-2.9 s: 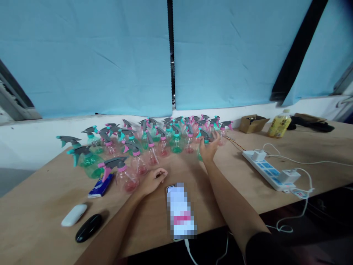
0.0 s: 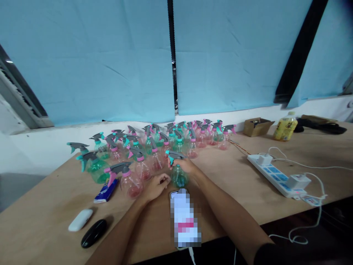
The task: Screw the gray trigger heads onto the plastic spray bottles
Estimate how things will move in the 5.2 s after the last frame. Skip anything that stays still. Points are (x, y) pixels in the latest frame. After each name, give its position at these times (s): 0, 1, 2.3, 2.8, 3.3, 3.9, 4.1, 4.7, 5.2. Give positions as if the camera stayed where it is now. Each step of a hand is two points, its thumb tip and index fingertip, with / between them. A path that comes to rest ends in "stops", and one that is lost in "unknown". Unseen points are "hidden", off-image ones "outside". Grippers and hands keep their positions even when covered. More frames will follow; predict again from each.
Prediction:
green spray bottle with teal and gray trigger: (179, 172) (192, 160) (208, 149) (209, 153) stops
pink spray bottle with pink and gray trigger: (130, 183) (130, 183) (130, 183) (153, 175) (172, 169) (186, 169) stops
left hand: (170, 180)/(170, 183) (169, 182)/(171, 184) (109, 182)/(83, 190) unknown
right hand: (173, 163)/(169, 162) (190, 151)/(192, 143) (202, 150)/(214, 141) (179, 169)/(180, 155) (176, 167)/(176, 153) (181, 161)/(179, 157) (181, 163)/(178, 163) stops

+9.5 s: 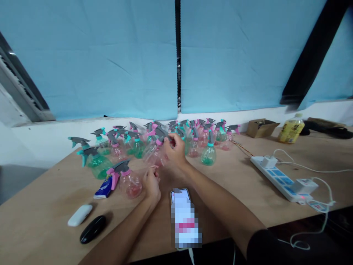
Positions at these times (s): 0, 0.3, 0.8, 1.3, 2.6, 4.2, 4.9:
pink spray bottle with pink and gray trigger: (156, 152) (171, 154) (176, 167) (179, 170) (180, 171) (157, 167) (143, 166)
right hand: (166, 139)/(166, 139) (177, 135)/(180, 136) (172, 157)/(167, 154) (175, 160)/(173, 162) (175, 160)/(172, 160) (161, 167)/(160, 159) (153, 151)/(158, 141)

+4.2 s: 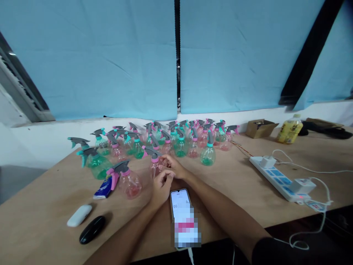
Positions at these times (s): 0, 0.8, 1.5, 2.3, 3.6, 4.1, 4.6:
pink spray bottle with pink and gray trigger: (157, 167) (143, 167) stops
pink spray bottle with pink and gray trigger: hidden (158, 155) (174, 167) (175, 165) (175, 166) (168, 161) (159, 157)
left hand: (172, 174)/(175, 177) (156, 167)/(157, 167) (156, 168)/(158, 166) (167, 170)/(167, 173) (166, 170)/(165, 175) (168, 170)/(170, 174) (166, 169)/(166, 165)
right hand: (160, 168)/(159, 160) (153, 151)/(157, 141) (170, 158)/(163, 157) (172, 158)/(166, 157) (168, 157)/(164, 155) (167, 156)/(165, 152) (162, 155)/(160, 150)

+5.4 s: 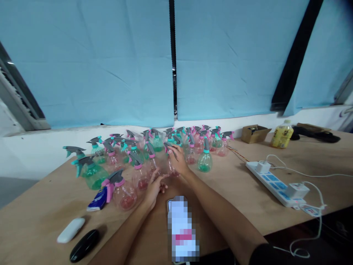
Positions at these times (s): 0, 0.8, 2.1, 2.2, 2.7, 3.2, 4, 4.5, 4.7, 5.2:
pink spray bottle with pink and gray trigger: (173, 161) (175, 172) (175, 175) (175, 175) (174, 176) (173, 176) (170, 162) (165, 158) stops
left hand: (164, 176)/(159, 168) (164, 176)/(163, 171) (163, 177)/(165, 178) (163, 177)/(165, 178) (163, 177)/(165, 178) (163, 177)/(165, 179) (166, 178)/(168, 179) stops
right hand: (171, 152)/(167, 147) (169, 161)/(166, 159) (171, 165)/(165, 164) (170, 165)/(165, 164) (170, 166)/(164, 165) (168, 165)/(164, 164) (173, 167)/(175, 157) (173, 167)/(170, 162) (176, 158)/(174, 151) (176, 152)/(175, 149)

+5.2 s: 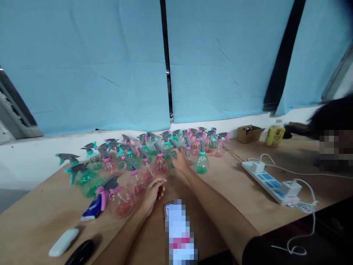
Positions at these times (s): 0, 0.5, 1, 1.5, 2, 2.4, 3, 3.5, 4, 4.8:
green spray bottle with teal and gray trigger: (174, 158) (176, 172) (177, 177) (178, 178) (176, 180) (176, 180) (176, 180) (175, 175) (177, 166) (175, 161)
right hand: (173, 156)/(172, 152) (172, 159)/(172, 154) (171, 166)/(166, 165) (172, 167)/(169, 168) (171, 169)/(168, 171) (171, 169)/(170, 172) (171, 170)/(167, 171) (170, 164)/(167, 162) (174, 162)/(181, 152) (175, 166)/(179, 155)

